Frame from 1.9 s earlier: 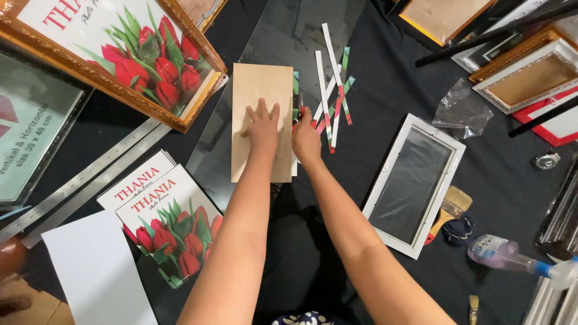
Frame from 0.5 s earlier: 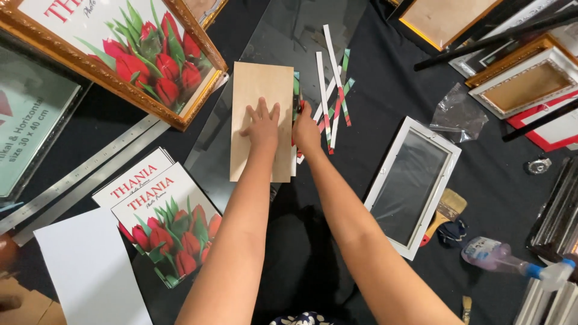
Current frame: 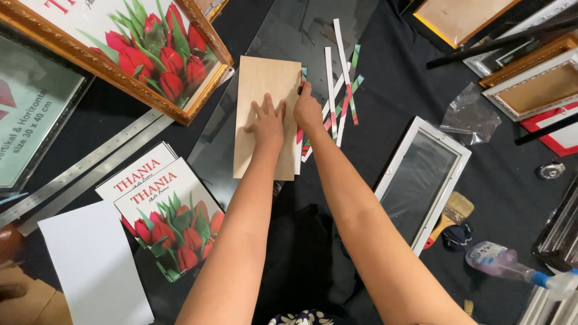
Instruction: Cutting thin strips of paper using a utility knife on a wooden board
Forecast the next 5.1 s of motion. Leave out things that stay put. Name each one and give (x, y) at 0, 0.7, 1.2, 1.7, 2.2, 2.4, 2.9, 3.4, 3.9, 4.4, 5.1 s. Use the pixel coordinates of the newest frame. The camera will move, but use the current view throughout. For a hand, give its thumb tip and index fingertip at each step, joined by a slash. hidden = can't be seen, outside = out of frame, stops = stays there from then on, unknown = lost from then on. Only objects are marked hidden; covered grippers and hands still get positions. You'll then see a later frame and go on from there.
red utility knife: (302, 87) (302, 158) (302, 82) (299, 130) (307, 99) (304, 81) (299, 141) (327, 85) (321, 82) (304, 83) (300, 134)
left hand: (269, 139)/(282, 102) (270, 137)/(282, 106) (271, 138)/(282, 103) (269, 137)/(282, 105) (273, 138)/(282, 105) (280, 134)/(281, 104) (269, 137)/(283, 105) (269, 138)/(283, 105) (268, 140)/(283, 103) (268, 144)/(282, 104) (270, 140)/(282, 106)
right hand: (303, 101)/(307, 84) (302, 170)/(306, 155) (302, 91)/(307, 79) (298, 143)/(301, 128) (304, 111)/(310, 98) (304, 92)/(309, 81) (299, 154)/(302, 138) (308, 93)/(332, 79) (303, 94)/(327, 78) (303, 95)/(309, 78) (301, 151)/(305, 128)

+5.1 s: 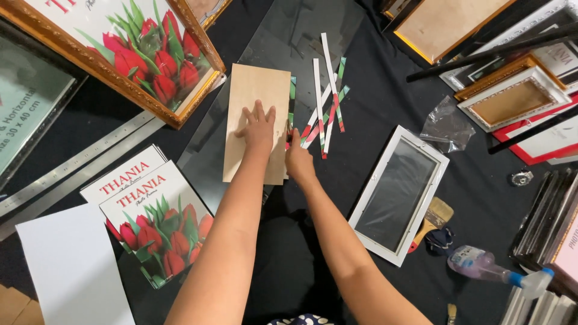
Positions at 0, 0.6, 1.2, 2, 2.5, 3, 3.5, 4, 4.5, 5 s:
red utility knife: (290, 135) (292, 92) (298, 95) (308, 125) (308, 84) (301, 90) (290, 102) (299, 113) (290, 87) (290, 131)
right hand: (291, 151)/(295, 130) (290, 106)/(296, 88) (297, 110)/(303, 91) (300, 138)/(309, 119) (299, 100)/(313, 80) (298, 100)/(304, 87) (287, 117)/(293, 96) (295, 128)/(301, 109) (291, 101)/(295, 83) (290, 144)/(292, 125)

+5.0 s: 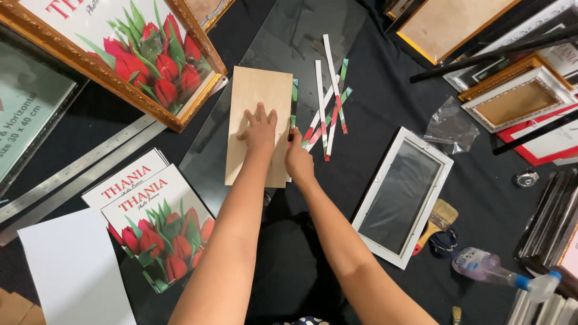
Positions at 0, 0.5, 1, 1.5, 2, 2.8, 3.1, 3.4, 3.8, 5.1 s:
red utility knife: (292, 135) (293, 90) (294, 139) (312, 89) (307, 88) (292, 94) (292, 109) (291, 138) (296, 89) (294, 97)
right hand: (292, 148)/(294, 129) (294, 104)/(297, 84) (292, 151)/(297, 132) (295, 105)/(316, 89) (302, 102)/(312, 91) (291, 108)/(298, 87) (290, 125)/(296, 102) (291, 151)/(296, 131) (297, 98)/(301, 82) (291, 106)/(296, 90)

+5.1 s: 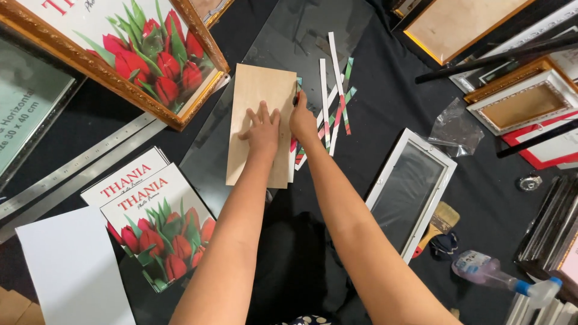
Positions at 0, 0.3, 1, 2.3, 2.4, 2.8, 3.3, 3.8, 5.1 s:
red utility knife: (297, 97) (296, 145) (319, 91) (296, 142) (301, 130) (293, 143) (298, 134) (294, 165) (294, 139)
right hand: (294, 108)/(300, 91) (295, 156)/(302, 136) (306, 106)/(321, 95) (296, 159)/(302, 136) (298, 148)/(305, 125) (294, 163)/(298, 139) (296, 150)/(302, 128) (296, 182)/(299, 159) (292, 158)/(297, 133)

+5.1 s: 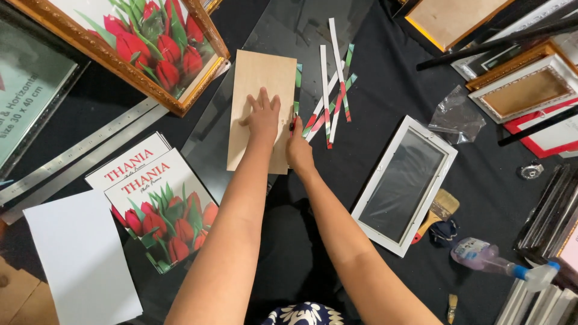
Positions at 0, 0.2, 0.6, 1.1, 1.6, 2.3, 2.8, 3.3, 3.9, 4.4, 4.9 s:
red utility knife: (294, 124) (291, 152) (296, 122) (293, 155) (305, 104) (313, 87) (296, 96) (297, 128) (292, 140) (309, 77) (313, 80)
light wooden board: (262, 112) (262, 112) (262, 112) (262, 112) (262, 112) (262, 98) stops
tulip-printed paper sheet: (296, 107) (296, 107) (296, 107) (296, 107) (297, 113) (297, 100) (301, 75) (296, 105) stops
right hand: (291, 142)/(297, 118) (291, 168)/(296, 145) (295, 138)/(300, 116) (293, 171)/(298, 149) (293, 121)/(311, 98) (292, 107)/(317, 85) (292, 112)/(297, 92) (297, 147)/(298, 121) (293, 159)/(296, 133) (296, 93)/(311, 82) (298, 98)/(313, 83)

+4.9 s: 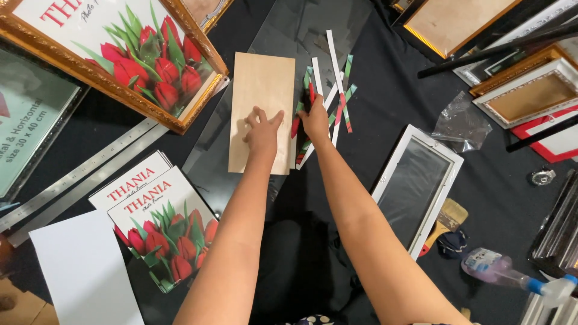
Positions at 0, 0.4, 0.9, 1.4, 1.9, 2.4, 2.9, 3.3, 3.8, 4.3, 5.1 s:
red utility knife: (312, 93) (305, 132) (298, 146) (291, 154) (290, 155) (290, 182) (292, 157) (290, 176) (291, 153) (290, 185) (289, 175)
left hand: (264, 141)/(281, 113) (265, 145)/(281, 121) (264, 168)/(280, 134) (263, 164)/(278, 131) (262, 166)/(278, 132) (263, 164)/(279, 132) (261, 168)/(279, 132) (262, 167)/(280, 131) (262, 167)/(279, 132) (262, 165)/(279, 132) (262, 162)/(279, 132)
right hand: (297, 112)/(311, 97) (294, 145)/(309, 132) (296, 162)/(301, 139) (291, 172)/(294, 145) (291, 172)/(294, 145) (294, 203)/(294, 175) (294, 175)/(296, 149) (292, 197)/(293, 170) (293, 172)/(295, 146) (294, 207)/(292, 182) (291, 194)/(291, 170)

